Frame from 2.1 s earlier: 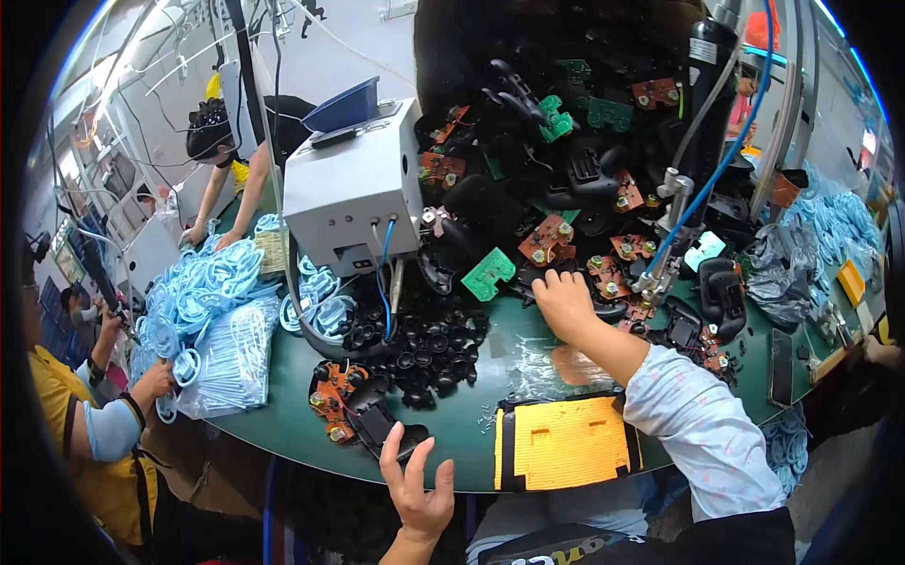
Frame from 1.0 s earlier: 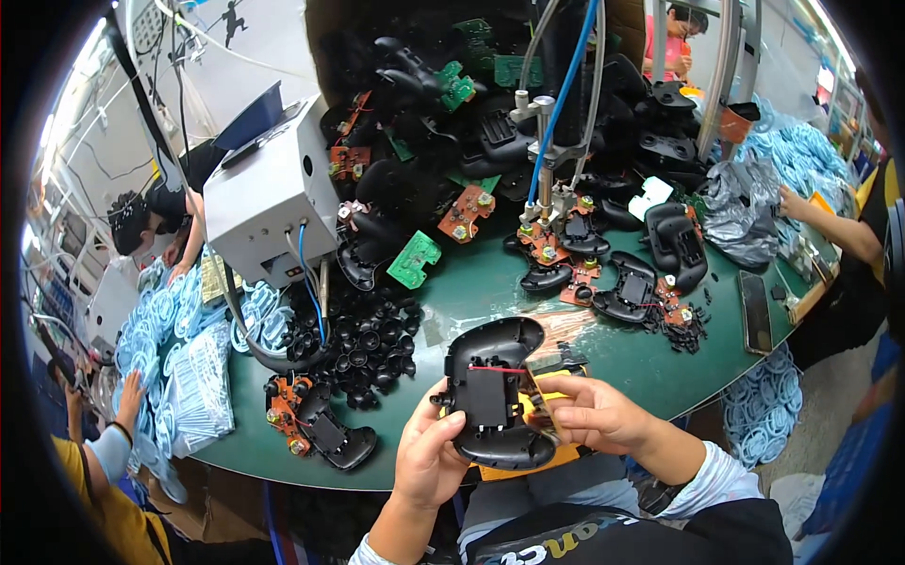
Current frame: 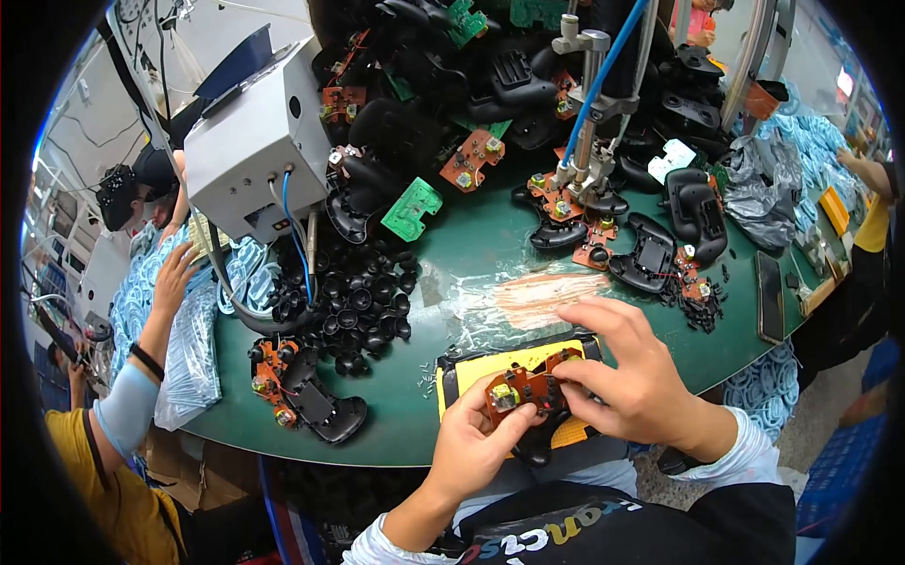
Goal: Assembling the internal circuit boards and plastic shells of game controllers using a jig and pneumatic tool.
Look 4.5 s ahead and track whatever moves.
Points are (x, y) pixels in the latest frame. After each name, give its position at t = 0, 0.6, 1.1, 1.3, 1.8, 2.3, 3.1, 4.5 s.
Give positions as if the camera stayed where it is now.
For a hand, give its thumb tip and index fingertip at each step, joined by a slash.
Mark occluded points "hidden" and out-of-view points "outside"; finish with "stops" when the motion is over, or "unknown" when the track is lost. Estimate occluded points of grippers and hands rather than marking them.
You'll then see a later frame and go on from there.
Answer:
black controller back shell: (542, 421) (548, 427) (551, 412) (558, 407) (564, 403) (562, 384) (576, 394) (556, 412)
orange and green circuit board: (532, 387) (527, 380) (497, 409) (505, 405) (505, 411) (516, 403) (531, 393) (570, 353)
left hand: (530, 411)/(529, 373) (521, 406)/(510, 359) (465, 409)/(470, 385) (491, 410)/(489, 385) (509, 429)/(495, 385) (527, 419)/(504, 380) (527, 408)/(527, 362) (549, 460)/(535, 438)
right hand: (572, 385)/(570, 367) (589, 394)/(587, 328) (688, 325)/(693, 320) (688, 331)/(693, 325) (602, 377)/(604, 366) (559, 408)/(555, 400) (573, 422)/(569, 342) (600, 337)/(598, 307)

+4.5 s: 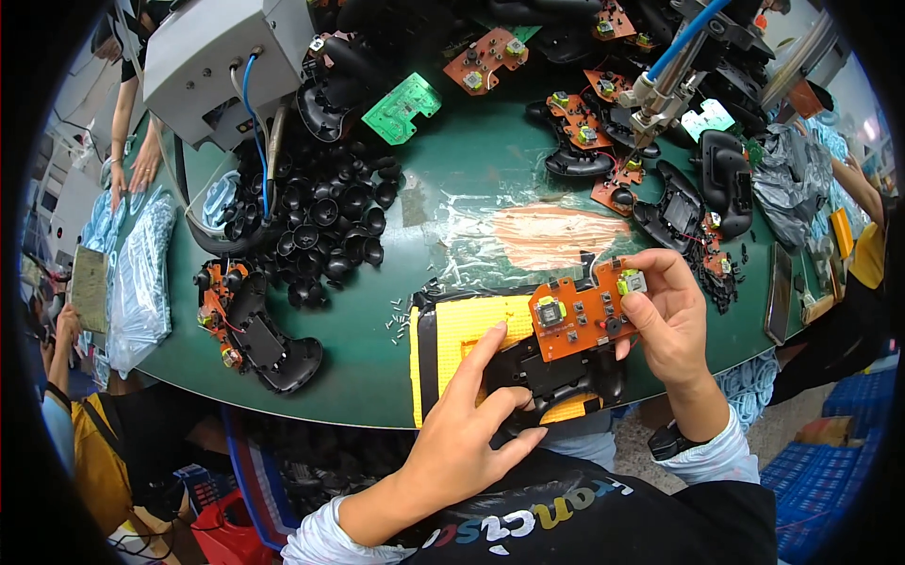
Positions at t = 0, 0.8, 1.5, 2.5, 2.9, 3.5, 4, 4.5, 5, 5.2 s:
black controller back shell: (554, 379) (551, 372) (561, 372) (557, 371) (551, 377) (558, 378) (556, 373) (509, 367) stops
orange and green circuit board: (584, 311) (553, 359) (558, 357) (552, 362) (543, 369) (558, 365) (555, 364) (508, 358) stops
black thumbstick cap: hidden hidden hidden hidden hidden hidden (638, 282) (602, 312) (550, 339) (546, 344)
black thumbstick cap: hidden hidden hidden hidden hidden hidden hidden hidden (352, 277) (377, 342)
left hand: (538, 434)/(525, 408) (536, 437)/(532, 397) (533, 429)/(532, 396) (521, 425)/(534, 392) (520, 432)/(534, 397) (347, 262)/(343, 249) (533, 409)/(533, 316) (353, 254)/(341, 235) (344, 286)/(346, 269) (365, 342)/(386, 322)
right hand: (623, 297)/(624, 260) (591, 358)/(598, 324) (590, 354)/(601, 323) (595, 374)/(584, 354) (592, 379)/(568, 362) (420, 268)/(415, 257) (647, 282)/(646, 271) (613, 320)/(616, 313) (560, 356)/(567, 338) (556, 360)/(558, 345)

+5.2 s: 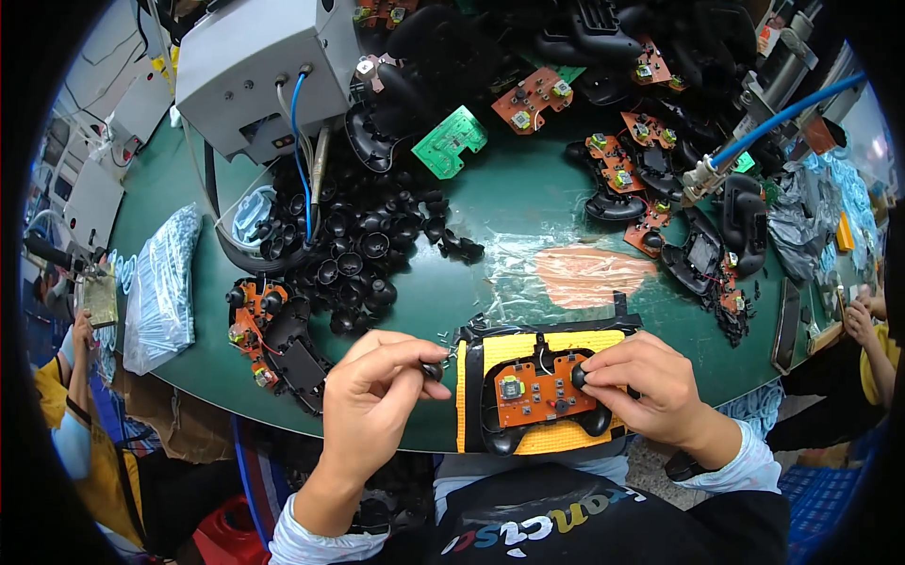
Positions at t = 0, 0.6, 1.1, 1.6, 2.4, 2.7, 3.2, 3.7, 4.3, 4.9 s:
black thumbstick cap: (431, 371) (516, 396) (519, 396) (522, 389) (517, 390) (519, 386) (514, 383) (508, 387) stops
black controller front shell: hidden hidden hidden hidden hidden hidden (763, 121) (763, 121) (753, 118) (822, 166)
black controller shell with battery bay: (744, 222) (744, 222) (744, 222) (744, 222) (744, 222) (744, 222) (744, 222) (736, 202) (743, 209) (743, 209)
left hand: (417, 370)/(440, 353) (522, 408)/(515, 383) (522, 410)/(522, 381) (518, 406)/(519, 379) (514, 409)/(516, 379) (519, 408)/(515, 384) (508, 397)/(510, 373) (467, 389)/(461, 349) (437, 381)/(438, 361) (458, 399)/(461, 382)
right hand: (589, 389)/(593, 377) (604, 385)/(593, 373) (595, 390)/(593, 375) (595, 393)/(594, 376) (593, 392)/(594, 376) (595, 390)/(604, 382) (581, 394)/(579, 375) (736, 214)/(755, 181) (752, 139)/(765, 115) (813, 179)/(804, 169)

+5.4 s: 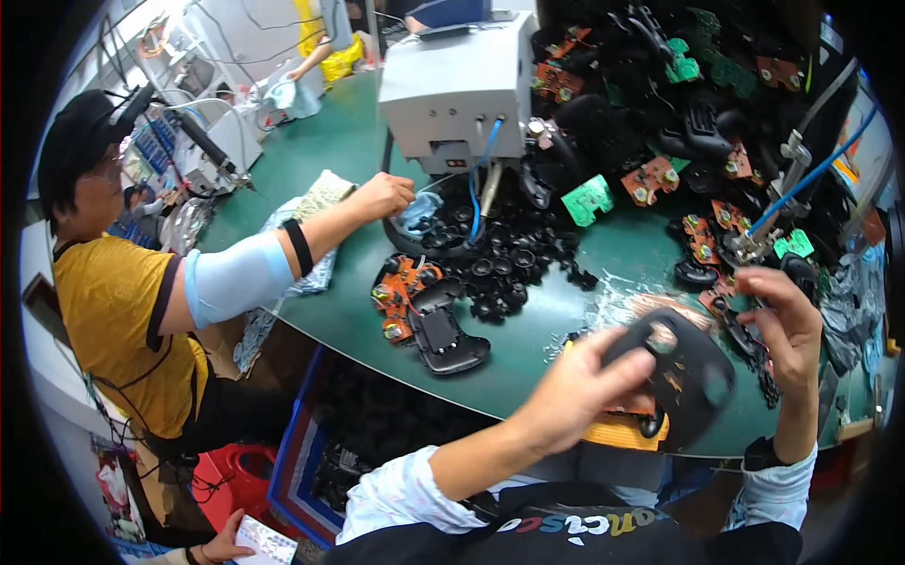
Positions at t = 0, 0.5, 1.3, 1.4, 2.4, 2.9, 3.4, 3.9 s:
black controller back shell: (633, 411) (633, 411) (633, 411) (633, 411) hidden (617, 398) (629, 427) (651, 366)
black controller front shell: (673, 370) (647, 352) (641, 359) (641, 360) (616, 375) (621, 398) (636, 427) (645, 384)
left hand: (647, 354)/(656, 334) (586, 387)/(575, 326) (561, 419)/(570, 403) (561, 418)/(569, 403) (587, 411)/(582, 358) (586, 429)/(590, 363) (601, 443)/(615, 410) (589, 404)/(575, 349)
right hand: (749, 333)/(738, 300) (664, 403)/(679, 344) (664, 413)/(677, 362) (664, 413)/(679, 363) (632, 430)/(643, 380) (618, 445)/(642, 369) (617, 445)/(629, 410) (604, 451)/(635, 373)

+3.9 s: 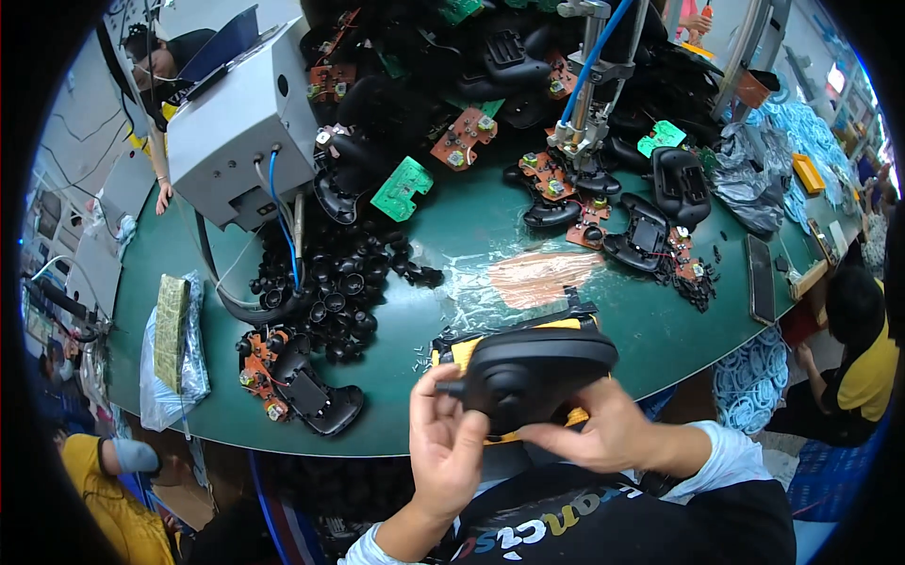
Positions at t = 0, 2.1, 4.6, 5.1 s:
black controller back shell: (537, 347) (524, 375) (498, 373) (512, 383)
pneumatic screwdriver with blue hose: (611, 56) (698, 380) hidden (545, 468)
left hand: (484, 415)/(445, 360) (527, 408)/(571, 370) (532, 430)/(495, 343) (523, 436)/(508, 347)
right hand: (525, 455)/(523, 359) (799, 371)/(778, 419) unknown

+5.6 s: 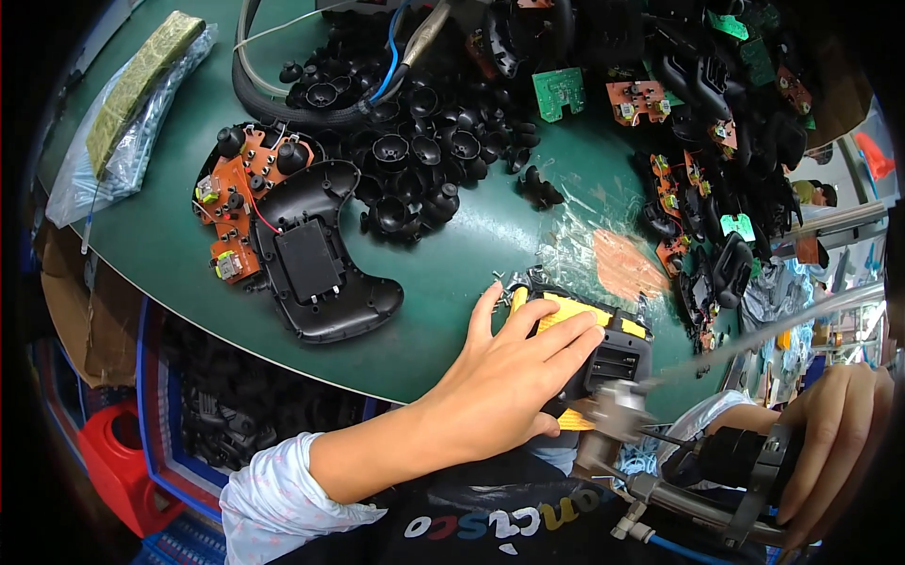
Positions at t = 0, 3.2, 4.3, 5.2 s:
black controller back shell: (601, 363) (632, 392) (587, 427) hidden
black controller front shell: hidden (627, 412) (592, 452) hidden
pneumatic screwdriver with blue hose: (742, 460) (885, 256) (841, 201) (841, 201)
black back shell with wired orange board and thumbsticks: (293, 237) (293, 237) (293, 237) (227, 210)
left hand: (546, 428)/(601, 332) (579, 429)/(588, 370) (561, 452)/(580, 400) (300, 286)/(268, 230)

